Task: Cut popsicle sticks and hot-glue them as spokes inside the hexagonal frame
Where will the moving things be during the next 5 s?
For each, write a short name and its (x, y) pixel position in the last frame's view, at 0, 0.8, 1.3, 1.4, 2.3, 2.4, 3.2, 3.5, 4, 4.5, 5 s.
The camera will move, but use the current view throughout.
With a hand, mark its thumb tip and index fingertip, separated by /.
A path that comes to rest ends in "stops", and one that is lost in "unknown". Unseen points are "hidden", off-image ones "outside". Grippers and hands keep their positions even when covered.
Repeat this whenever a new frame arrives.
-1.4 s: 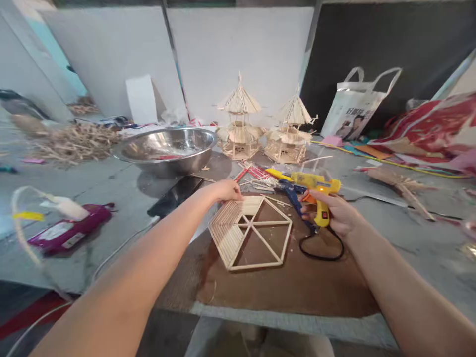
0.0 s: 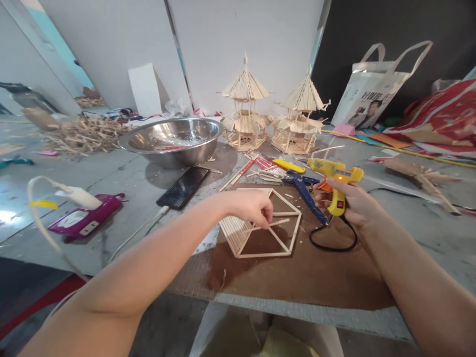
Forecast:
yellow hot glue gun: (338, 178) (329, 180) (330, 181) (330, 181) (330, 181) (330, 181) (331, 180) (336, 177) (372, 184) (371, 182) (362, 182)
thin wooden stick: (269, 224) (262, 251) (262, 252) (262, 252) (262, 254) (261, 254) (261, 254) (261, 253) (260, 252) stops
left hand: (265, 228)/(267, 226) (262, 253)/(265, 254) (261, 253)/(265, 257) (261, 254)/(265, 256) (273, 258)/(262, 255) (273, 258)/(261, 254) (271, 258)/(272, 256) (271, 257)/(276, 256) (271, 255)/(278, 254) stops
right hand: (326, 182)/(322, 184) (325, 184)/(320, 185) (325, 184)/(321, 185) (326, 184)/(321, 185) (326, 184)/(322, 183) (326, 184)/(321, 185) (325, 184)/(321, 184) (330, 181)/(326, 181) (364, 182)/(361, 182) (357, 181)/(372, 191) (360, 184)/(371, 185)

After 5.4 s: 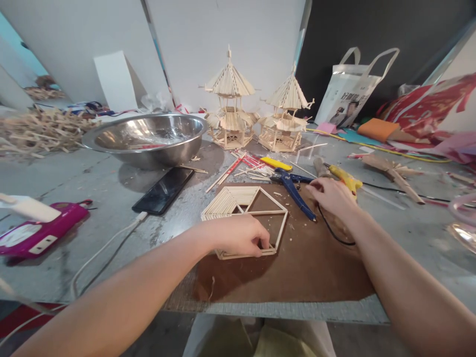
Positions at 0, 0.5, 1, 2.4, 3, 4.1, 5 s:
blue cutting pliers: (291, 184) (290, 183) (299, 166) (321, 144) (331, 139) hidden (281, 194)
thin wooden stick: (251, 253) (268, 251) (268, 251) (266, 251) (249, 228) (260, 226) (257, 192)
left hand: (260, 254)/(268, 256) (271, 254)/(266, 257) (272, 253)/(267, 257) (273, 254)/(266, 258) (270, 211)/(265, 217) (279, 211)/(276, 218) (265, 196)/(260, 203)
right hand: (309, 187)/(310, 187) (290, 199)/(301, 199) (303, 181)/(306, 187) (325, 183)/(325, 183) (333, 179)/(330, 181) unknown

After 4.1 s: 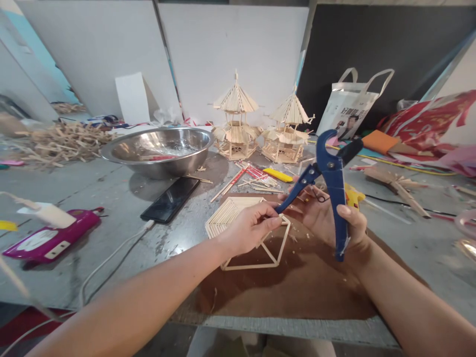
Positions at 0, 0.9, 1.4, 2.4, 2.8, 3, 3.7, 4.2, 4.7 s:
thin wooden stick: (264, 237) (261, 203) (263, 205) hidden hidden hidden hidden hidden hidden
left hand: (283, 222)/(279, 229) (269, 207)/(264, 214) (269, 209)/(263, 217) (268, 204)/(259, 216) (267, 202)/(258, 215) (266, 203)/(258, 217) (270, 207)/(264, 216) (267, 205)/(258, 217) (271, 205)/(262, 218)

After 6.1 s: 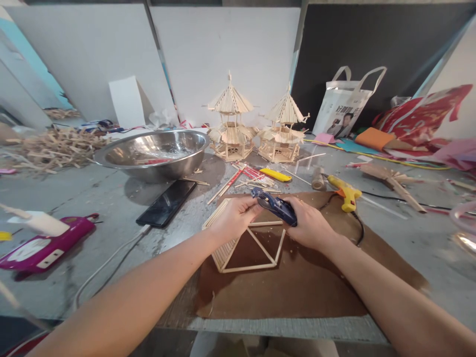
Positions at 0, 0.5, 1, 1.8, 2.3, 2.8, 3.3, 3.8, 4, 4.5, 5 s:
left hand: (266, 208)/(257, 221) (265, 212)/(265, 221) (263, 205)/(259, 217) (264, 213)/(263, 223) (265, 208)/(257, 220) (266, 206)/(259, 219) (266, 211)/(264, 222) (264, 204)/(260, 217) (266, 206)/(260, 220) (268, 209)/(267, 218) (265, 212)/(264, 224)

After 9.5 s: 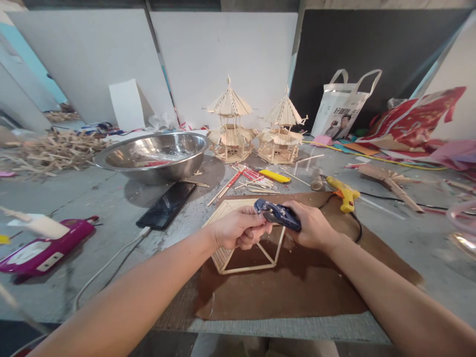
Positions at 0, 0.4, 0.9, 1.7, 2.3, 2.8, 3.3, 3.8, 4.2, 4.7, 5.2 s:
left hand: (267, 217)/(266, 233) (267, 210)/(265, 222) (262, 207)/(262, 215) (267, 210)/(268, 222) (267, 206)/(263, 217) (264, 210)/(265, 222) (266, 214)/(255, 228) (265, 212)/(256, 225) (266, 213)/(260, 223) (266, 213)/(256, 226) (266, 213)/(255, 227)
right hand: (289, 228)/(280, 211) (289, 226)/(284, 215) (287, 224)/(281, 207) (289, 220)/(285, 201) (290, 225)/(280, 209) stops

